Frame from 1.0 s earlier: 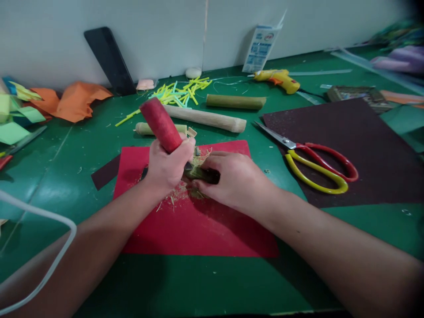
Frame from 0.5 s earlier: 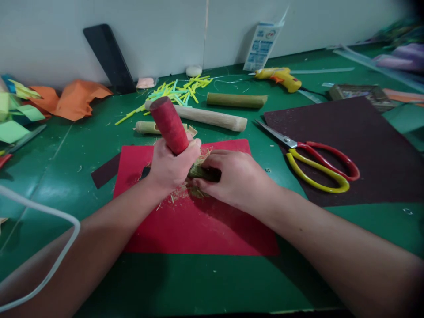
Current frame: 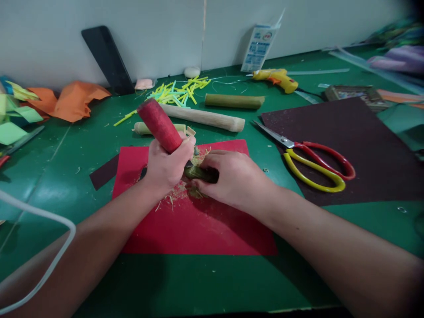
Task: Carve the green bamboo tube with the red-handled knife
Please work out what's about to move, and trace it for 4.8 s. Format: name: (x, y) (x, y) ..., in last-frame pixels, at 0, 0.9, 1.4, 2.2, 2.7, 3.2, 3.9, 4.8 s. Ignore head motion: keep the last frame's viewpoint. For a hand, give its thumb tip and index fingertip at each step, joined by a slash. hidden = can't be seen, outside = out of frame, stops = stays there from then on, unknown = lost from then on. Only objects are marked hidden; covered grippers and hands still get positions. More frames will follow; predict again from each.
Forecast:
red-handled carving knife: (167, 135) (170, 135) (173, 136) (169, 138) (167, 138) (174, 141) stops
left hand: (193, 139)/(187, 157) (194, 142)/(186, 157) (197, 150)/(183, 165) (197, 143)/(186, 160) (195, 146)/(184, 161) (199, 145)/(187, 161) (198, 140)/(187, 158) (196, 149)/(184, 162)

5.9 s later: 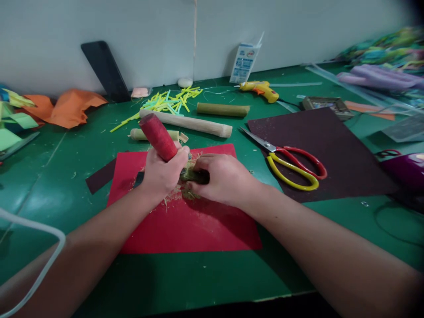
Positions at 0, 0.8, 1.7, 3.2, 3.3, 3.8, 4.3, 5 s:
green bamboo tube: (184, 175) (183, 175) (185, 175) (185, 175) (184, 176) (183, 176) (185, 176) (188, 186)
left hand: (188, 150)/(177, 165) (189, 150)/(179, 164) (189, 154)/(178, 168) (188, 152)/(178, 165) (188, 154)/(178, 167) (189, 150)/(179, 164) (193, 156)/(178, 174) (191, 142)/(191, 134)
right hand: (192, 183)/(198, 180) (192, 182)/(199, 180) (194, 183)/(199, 180) (194, 183)/(201, 180) (194, 183)/(200, 180) (194, 183)/(202, 180) (195, 184)/(199, 180) (192, 166)/(192, 145)

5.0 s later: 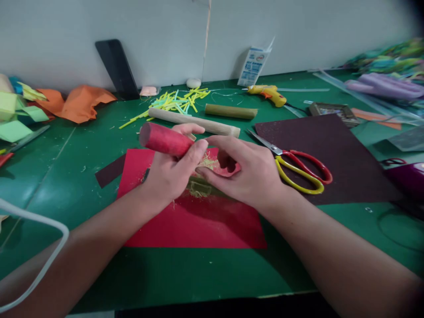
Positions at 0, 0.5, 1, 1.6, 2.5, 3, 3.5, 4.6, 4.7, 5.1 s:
red-handled carving knife: (178, 145) (259, 148) (272, 143) (259, 142) (282, 138) (304, 137) (301, 139) (256, 145) (253, 146) (247, 141)
green bamboo tube: (197, 185) (215, 186) (206, 174) (204, 170) (202, 167) (193, 145) (178, 156) (199, 170) stops
left hand: (205, 142)/(203, 134) (216, 175)/(211, 162) (202, 179)/(200, 175) (206, 176)/(207, 171) (202, 169)/(208, 162) (190, 141)/(190, 140) (179, 143)/(183, 153) (204, 175)/(207, 167) stops
right hand: (203, 165)/(202, 145) (230, 145)/(230, 136) (228, 137)/(226, 145) (222, 150)/(222, 146) (235, 134)/(237, 143) (250, 126)/(248, 136) (246, 128)/(244, 138) (222, 143)/(223, 155) (219, 144)/(221, 154) (215, 143)/(220, 153)

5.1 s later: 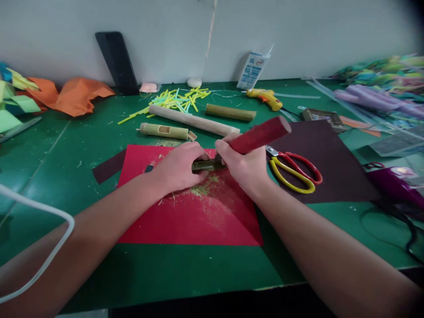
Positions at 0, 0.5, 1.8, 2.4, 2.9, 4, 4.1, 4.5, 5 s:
red-handled carving knife: (249, 141) (238, 140) (228, 128) (235, 132) (239, 139) (233, 135) (234, 136) (241, 137) (236, 136)
right hand: (218, 142)/(222, 152) (213, 142)/(221, 151) (208, 140)/(218, 145) (212, 141)/(219, 151) (213, 144)/(219, 153) (211, 143)/(217, 150) (212, 144)/(216, 150) (216, 146)/(222, 154) (213, 141)/(219, 150)

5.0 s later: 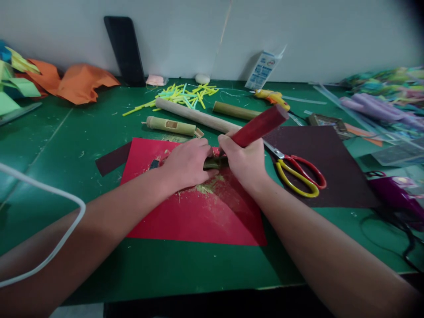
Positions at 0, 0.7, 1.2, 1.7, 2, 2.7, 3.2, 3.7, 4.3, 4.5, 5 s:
red-handled carving knife: (247, 135) (252, 143) (256, 140) (249, 141) (250, 143) (259, 141) (256, 141) (263, 135) (271, 126) (269, 129) (263, 127)
right hand: (222, 139)/(228, 148) (226, 139)/(229, 155) (228, 137)/(235, 146) (225, 140)/(231, 144) (226, 140)/(231, 145) (234, 138)/(234, 146) (231, 139)/(232, 146) (234, 131)/(234, 139) (242, 119)/(241, 122) (239, 122)/(242, 120) (234, 126)/(235, 129)

